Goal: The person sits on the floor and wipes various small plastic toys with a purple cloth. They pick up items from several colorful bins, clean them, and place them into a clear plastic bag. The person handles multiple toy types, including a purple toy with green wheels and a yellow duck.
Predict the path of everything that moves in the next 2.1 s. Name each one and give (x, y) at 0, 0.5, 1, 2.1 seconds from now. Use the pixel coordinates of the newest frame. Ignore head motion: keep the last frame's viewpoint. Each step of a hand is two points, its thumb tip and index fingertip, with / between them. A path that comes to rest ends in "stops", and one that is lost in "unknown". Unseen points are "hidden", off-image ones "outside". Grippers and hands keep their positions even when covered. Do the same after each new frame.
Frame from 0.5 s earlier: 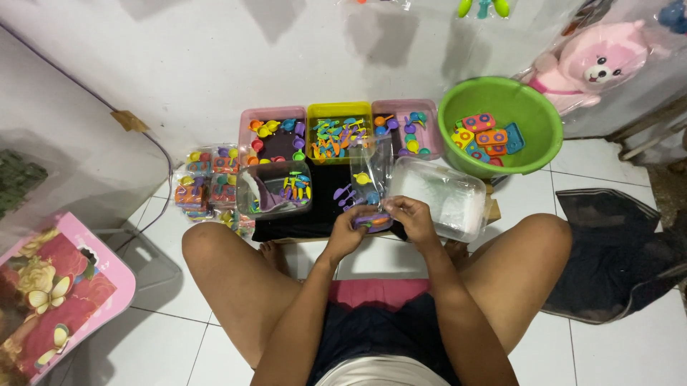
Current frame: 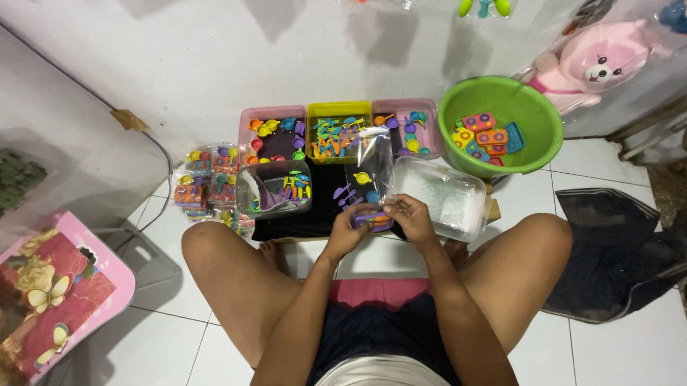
clear plastic bag: (370, 174) (366, 177) (357, 180) (344, 200)
purple toy with colorful utensils: (372, 221) (373, 223) (371, 224) (354, 238)
left hand: (372, 229)/(374, 207) (377, 220)/(373, 208) (370, 213)/(368, 207) (334, 194)/(345, 183)
right hand: (381, 208)/(382, 200) (383, 204)/(382, 204) (377, 213)/(379, 204) (362, 235)/(361, 222)

